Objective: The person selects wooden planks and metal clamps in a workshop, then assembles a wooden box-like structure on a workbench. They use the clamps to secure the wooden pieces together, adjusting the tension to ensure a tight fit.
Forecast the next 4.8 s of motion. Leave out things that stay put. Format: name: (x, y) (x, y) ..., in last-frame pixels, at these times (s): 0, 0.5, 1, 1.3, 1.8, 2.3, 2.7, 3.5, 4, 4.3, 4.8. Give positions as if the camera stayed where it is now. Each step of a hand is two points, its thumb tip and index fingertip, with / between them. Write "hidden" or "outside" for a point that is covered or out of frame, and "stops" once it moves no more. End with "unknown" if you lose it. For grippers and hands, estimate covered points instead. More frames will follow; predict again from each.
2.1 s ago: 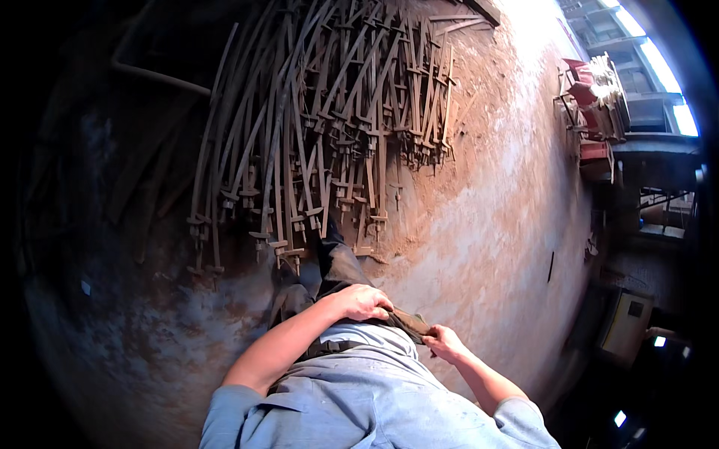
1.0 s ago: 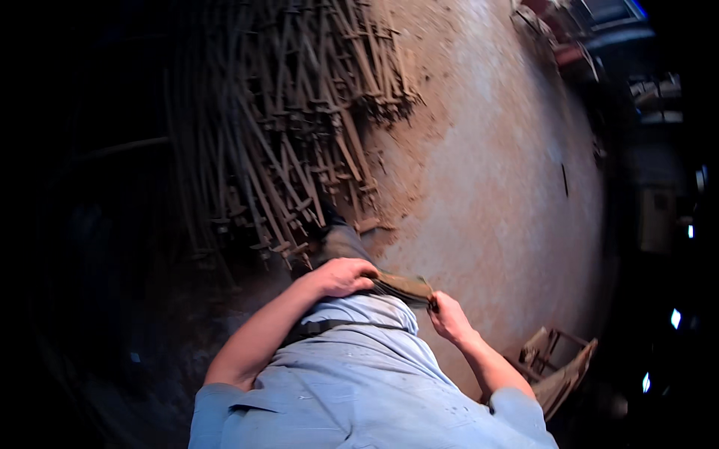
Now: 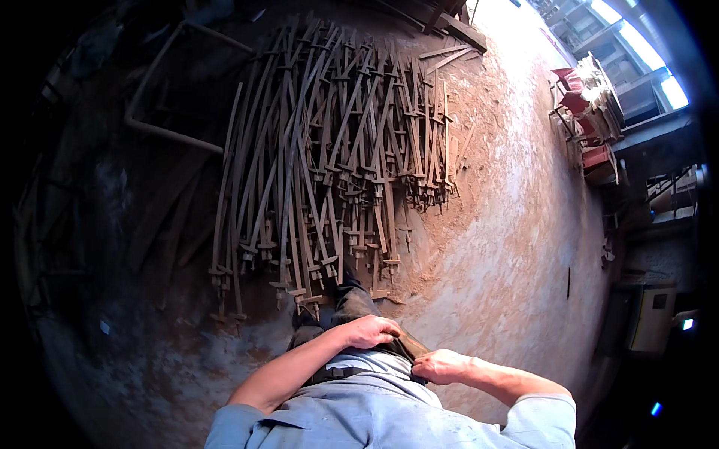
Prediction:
pair of metal bar clamps: (355, 126) (355, 126) (355, 126) (355, 126) (351, 120) (368, 128) (358, 137) (348, 168) (328, 230) (314, 254) (300, 309)
left hand: (392, 341)/(400, 335) (381, 331)/(393, 317) (272, 369)/(265, 368) (313, 421)/(306, 409) (314, 405)/(309, 405) (312, 400)/(307, 396) (289, 341)/(287, 340) (330, 231)/(323, 232) (312, 321)/(303, 322) (318, 341)/(312, 342) (345, 374)/(342, 385)
right hand: (423, 376)/(422, 376) (379, 342)/(381, 339) (345, 209)/(346, 211) (334, 167)/(340, 168) (333, 156)/(336, 163) (361, 155)/(361, 163) (354, 151)/(352, 159) (365, 201)/(363, 202) (375, 164)/(384, 169) (382, 160)/(382, 164) (394, 129)/(395, 135)

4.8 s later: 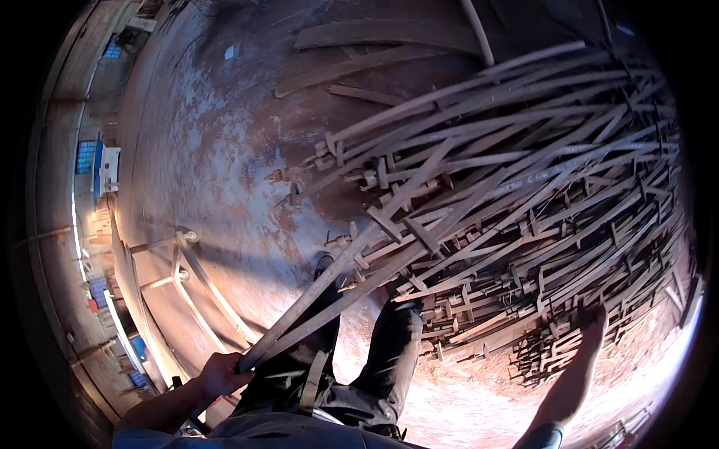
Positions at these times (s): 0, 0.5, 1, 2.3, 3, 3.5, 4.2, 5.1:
pair of metal bar clamps: (315, 305) (199, 288) (148, 266) (132, 164) (132, 100) (139, 69) (150, 23) outside
long metal bar clamp: (601, 286) (565, 416) hidden (175, 4) outside outside outside outside
left hand: (255, 377)/(245, 371) (200, 344)/(201, 340) (159, 311)/(164, 307) (131, 184)/(132, 188) (130, 113)/(130, 116) (135, 82)/(135, 84) (145, 35)/(145, 37) outside
right hand: (605, 302)/(599, 307) (542, 421)/(528, 421) unknown

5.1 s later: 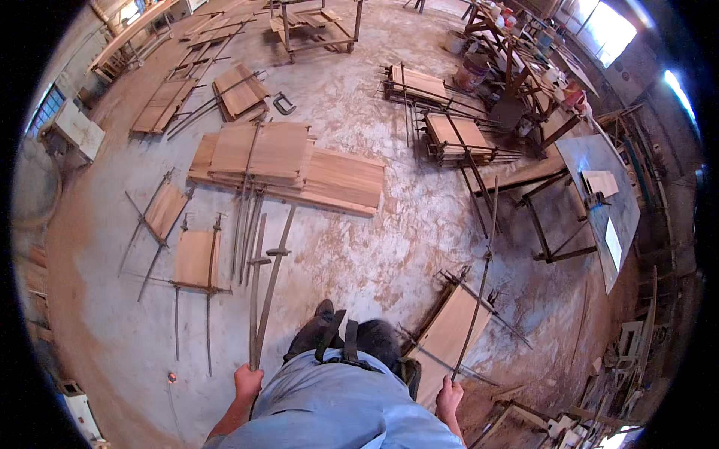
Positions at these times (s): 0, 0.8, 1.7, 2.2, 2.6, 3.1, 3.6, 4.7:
pair of metal bar clamps: (259, 317) (320, 115) (295, 18) (285, 3) (284, 5) stops
long metal bar clamp: (477, 305) (494, 128) (435, 33) (415, 14) outside outside outside outside
left hand: (257, 374)/(256, 375) (328, 151)/(323, 155) (298, 27)/(293, 30) (290, 7)/(287, 10) (287, 7)/(284, 10) (284, 9)/(279, 12) (287, 8)/(281, 10) (280, 5)/(276, 7)
right hand: (446, 377)/(441, 388) (482, 203)/(484, 204) (429, 65)/(430, 62) (415, 35)/(417, 35) (398, 5)/(398, 7) (385, 0)/(386, 2) stops

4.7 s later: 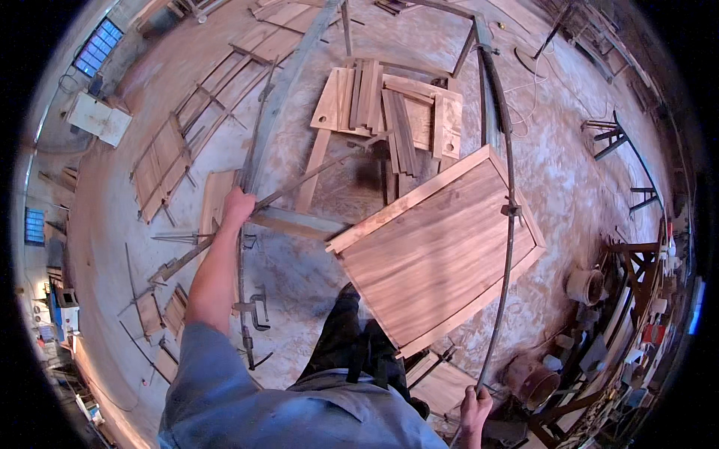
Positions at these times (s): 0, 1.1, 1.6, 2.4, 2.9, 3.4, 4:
pair of metal bar clamps: (252, 191) (251, 198) (252, 201) (260, 173) hidden hidden hidden
long metal bar clamp: (506, 281) (502, 268) (520, 268) (503, 311) (494, 317) (580, 341) (655, 300)
left hand: (248, 197)/(242, 195) (261, 206)/(258, 208) (262, 212)/(259, 216) (265, 189)/(254, 194) (483, 350)/(490, 331) (588, 348)/(596, 350) (671, 276)/(673, 279)
right hand: (469, 386)/(467, 396) (474, 386)/(475, 382) (481, 382)/(479, 392) (459, 398)/(455, 406) (478, 403)/(474, 400) (544, 375)/(547, 374) (595, 352)/(596, 348)

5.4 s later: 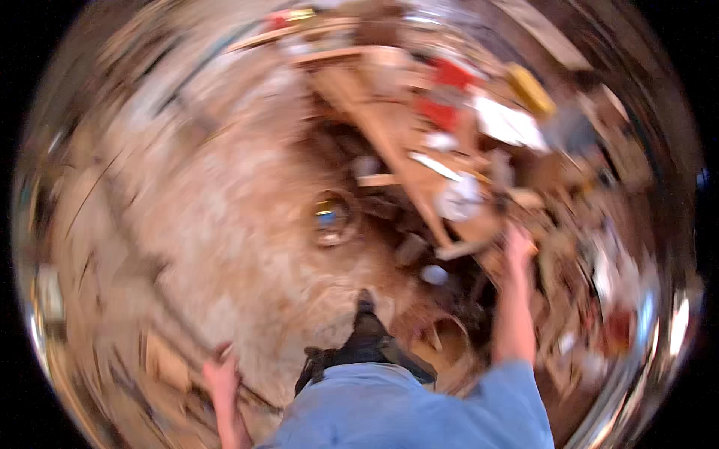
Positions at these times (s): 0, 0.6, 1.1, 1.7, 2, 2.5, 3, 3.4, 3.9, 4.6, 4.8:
long metal bar clamp: (180, 320) (189, 357) (193, 381) (195, 385) (185, 405) (187, 434) (187, 445) (183, 433) (177, 438) (175, 446) (172, 440)
metal ring wrench: hidden (260, 335) (168, 369) (175, 384) (170, 392) (158, 415) (165, 440) (137, 426) (150, 427) (147, 432) (146, 424)
left hand: (235, 351)/(230, 341) (220, 393)/(232, 397) (226, 421)/(237, 423) (239, 428)/(255, 428) (234, 437)/(251, 438) outside outside outside outside outside outside
right hand: (510, 226)/(507, 226) (268, 351)/(263, 345) (178, 378)/(182, 371) (186, 398)/(191, 402) (185, 406)/(190, 407) (165, 417)/(157, 417) (171, 442)/(164, 440) (126, 419)/(116, 415) (138, 418)/(139, 424) (157, 441)/(157, 439) (152, 429)/(153, 428)

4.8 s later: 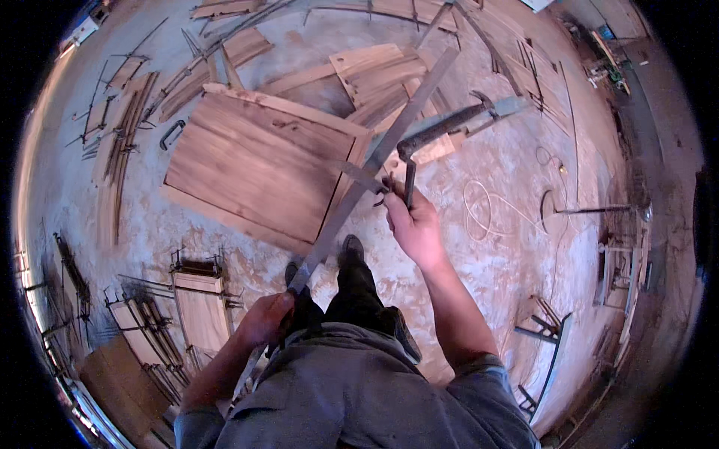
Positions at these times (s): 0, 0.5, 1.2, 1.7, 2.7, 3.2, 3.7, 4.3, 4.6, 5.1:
long metal bar clamp: (339, 216) (322, 197) (328, 206) (312, 202) (355, 154) (349, 144) (351, 140) (354, 134) (347, 135) (346, 134)
metal ring wrench: (409, 185) (409, 160) (364, 194) (353, 192) (393, 98) (373, 79) (373, 94) (361, 112) (343, 123) (357, 108)
left hand: (290, 293)/(289, 318) (303, 280)/(305, 293) (301, 298)/(309, 321) (291, 294)/(303, 316) (329, 220)/(324, 204) (336, 186)/(332, 175) (336, 188)/(329, 176) (341, 181)/(334, 171) (345, 160)/(338, 154) (345, 153)/(341, 153)
right hand: (393, 198)/(389, 188) (415, 159)/(413, 174) (351, 211)/(348, 217) (347, 209)/(355, 215) (389, 108)/(384, 103) (374, 92)/(375, 91) (373, 101)/(366, 95) (365, 112)/(360, 101) (353, 125)/(354, 114) (351, 112)/(354, 106)

